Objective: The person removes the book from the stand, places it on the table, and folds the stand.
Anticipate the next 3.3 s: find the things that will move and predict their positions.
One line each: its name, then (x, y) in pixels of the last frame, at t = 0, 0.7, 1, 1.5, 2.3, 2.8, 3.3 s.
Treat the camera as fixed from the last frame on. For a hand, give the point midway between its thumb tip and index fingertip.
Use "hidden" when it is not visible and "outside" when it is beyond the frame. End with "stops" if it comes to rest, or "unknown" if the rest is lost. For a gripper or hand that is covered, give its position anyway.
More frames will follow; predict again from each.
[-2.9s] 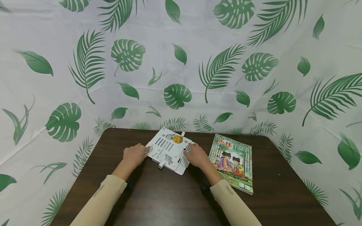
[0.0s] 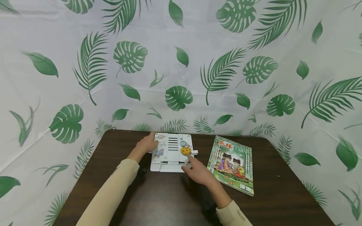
left hand: (158, 136) (155, 149) (155, 152) (156, 151) (157, 150) (157, 151) (161, 153)
right hand: (186, 160) (196, 148) (197, 149) (197, 151) (198, 151) (195, 152) (192, 155)

